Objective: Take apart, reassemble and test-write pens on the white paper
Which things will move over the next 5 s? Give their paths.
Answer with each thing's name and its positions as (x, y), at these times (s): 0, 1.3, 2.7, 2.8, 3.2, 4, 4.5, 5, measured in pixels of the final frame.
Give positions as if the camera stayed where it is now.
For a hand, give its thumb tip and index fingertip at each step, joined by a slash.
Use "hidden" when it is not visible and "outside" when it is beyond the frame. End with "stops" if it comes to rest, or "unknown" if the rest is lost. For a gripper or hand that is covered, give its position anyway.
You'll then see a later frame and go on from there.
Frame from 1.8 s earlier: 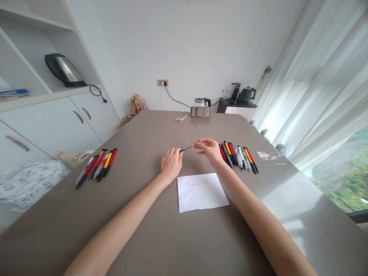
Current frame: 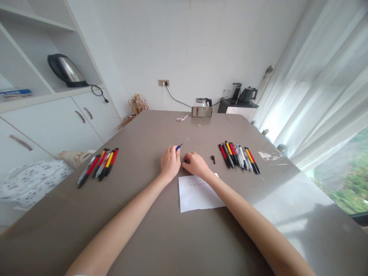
blue pen: (178, 147) (182, 151) (186, 154) (186, 155) (186, 154) (188, 156) stops
black grip section of blue pen: (187, 161) (201, 140) (193, 152) (193, 153) (194, 152) (194, 155) (194, 152) (195, 155)
left hand: (179, 151)/(179, 149) (184, 154)/(183, 151) (188, 157)/(187, 155) (190, 158)/(187, 155) (188, 156)/(187, 156) (189, 158)/(188, 157) stops
right hand: (185, 163)/(185, 161) (202, 141)/(201, 141) (197, 150)/(198, 152) (197, 149)/(199, 156) (199, 155)/(197, 152) (197, 151)/(201, 160) (199, 153)/(198, 153) (199, 151)/(205, 161)

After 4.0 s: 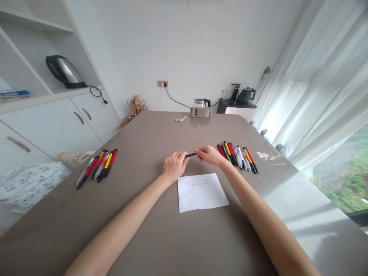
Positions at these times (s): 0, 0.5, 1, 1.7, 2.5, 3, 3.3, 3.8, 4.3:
blue pen: (187, 156) (187, 155) (188, 156) (186, 153) (178, 145) (180, 147) stops
black grip section of blue pen: (193, 155) (193, 153) (194, 155) (193, 151) (164, 138) (164, 141) stops
black clicker cap of blue pen: hidden hidden hidden (211, 159) (195, 152) stops
left hand: (188, 159)/(187, 157) (186, 158)/(189, 154) (187, 160)/(190, 157) (185, 157)/(187, 153) (179, 144)/(177, 142) (180, 146)/(178, 144) (181, 146)/(178, 144) (182, 148)/(179, 146) (183, 150)/(179, 147)
right hand: (196, 151)/(200, 160) (198, 153)/(197, 153) (198, 152)/(204, 161) (211, 159)/(210, 157) (196, 150)/(196, 152) (194, 150)/(193, 152) (196, 151)/(193, 151) stops

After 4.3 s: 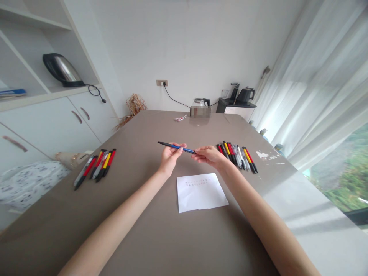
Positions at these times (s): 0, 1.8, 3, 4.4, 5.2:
blue pen: (181, 148) (195, 148) (235, 173) (230, 169) (229, 169)
black grip section of blue pen: (164, 143) (185, 155) (222, 175) stops
black clicker cap of blue pen: (195, 153) (207, 140) (253, 171) (244, 162) (243, 161)
left hand: (182, 149)/(179, 146) (195, 151)/(193, 140) (227, 232)/(222, 200) (225, 229)/(222, 200) (224, 229)/(221, 199)
right hand: (196, 152)/(193, 153) (193, 138)/(192, 146) (211, 173)/(217, 176) (212, 174)/(216, 179) (212, 175)/(216, 179)

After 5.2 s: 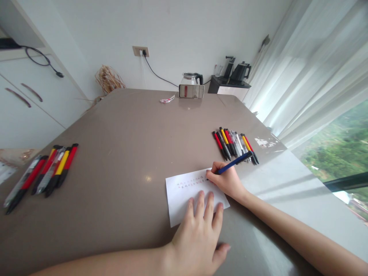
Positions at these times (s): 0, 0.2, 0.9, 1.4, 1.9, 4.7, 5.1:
blue pen: (231, 165) (231, 164) (232, 164) (223, 154) (227, 159) (227, 143) (227, 143)
black grip section of blue pen: (219, 172) (219, 172) (220, 172) (211, 165) (219, 169) hidden hidden
black clicker cap of blue pen: (248, 155) (249, 154) (248, 153) (236, 141) (235, 146) hidden hidden
red pen: (68, 162) (68, 162) (68, 162) (68, 162) (68, 162) (119, 144) (194, 150)
black clicker cap of red pen: (75, 145) (75, 145) (75, 145) (75, 145) (75, 145) (124, 119) (198, 132)
black grip section of red pen: (62, 179) (62, 179) (62, 179) (62, 179) (62, 179) (117, 164) hidden
right hand: (210, 173)/(215, 177) (210, 173)/(215, 178) (210, 172)/(217, 177) (245, 143)/(241, 135) (233, 151)/(245, 140) (236, 146)/(234, 142) (192, 141)/(200, 156)

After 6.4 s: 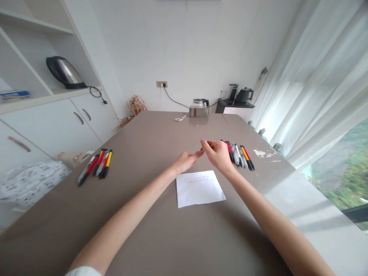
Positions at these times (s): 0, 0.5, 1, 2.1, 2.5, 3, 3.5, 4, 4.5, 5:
red pen: hidden hidden (186, 154) (179, 144) (179, 144) (178, 145) (179, 146) (179, 147) stops
black clicker cap of red pen: (203, 148) (211, 143) (202, 158) hidden hidden hidden hidden hidden hidden hidden
black grip section of red pen: hidden hidden (184, 170) (193, 148) (194, 149) (194, 150) (193, 151) (193, 152) stops
left hand: (202, 151)/(191, 163) (199, 148)/(191, 160) (190, 145)/(191, 152) (184, 142)/(184, 144) (182, 143)/(183, 145) (182, 144)/(182, 146) (182, 144)/(183, 147) (182, 145)/(182, 148) stops
right hand: (203, 142)/(211, 155) (207, 143)/(209, 150) (201, 158)/(205, 156) (198, 148)/(197, 153) (201, 146)/(198, 155) (197, 154)/(198, 151) (197, 151)/(197, 155) (197, 150)/(196, 158) (196, 153)/(196, 159) (195, 159)/(197, 155)

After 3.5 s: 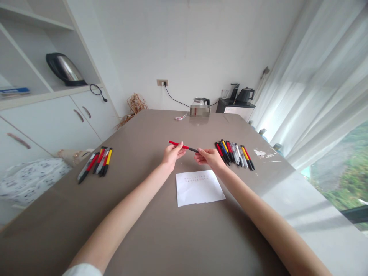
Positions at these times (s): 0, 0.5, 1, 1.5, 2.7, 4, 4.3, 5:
red pen: (179, 145) (179, 146) (179, 148) (178, 148) (168, 146) (174, 149) stops
black grip section of red pen: (194, 150) (194, 151) (193, 154) (193, 154) (195, 155) hidden (201, 159) (201, 159)
thin ink refill of red pen: hidden hidden hidden hidden (183, 151) (190, 154) stops
left hand: (183, 143)/(183, 146) (182, 143)/(183, 147) (183, 144)/(181, 148) (182, 145)/(180, 148) (173, 143)/(171, 146) (179, 145)/(177, 149) (176, 144)/(175, 147) (184, 150)/(177, 148)
right hand: (198, 150)/(197, 154) (198, 149)/(197, 157) (197, 152)/(196, 158) (195, 158)/(198, 154) (199, 156)/(199, 155) (195, 157)/(194, 156) (200, 154)/(199, 154) (200, 154)/(198, 154)

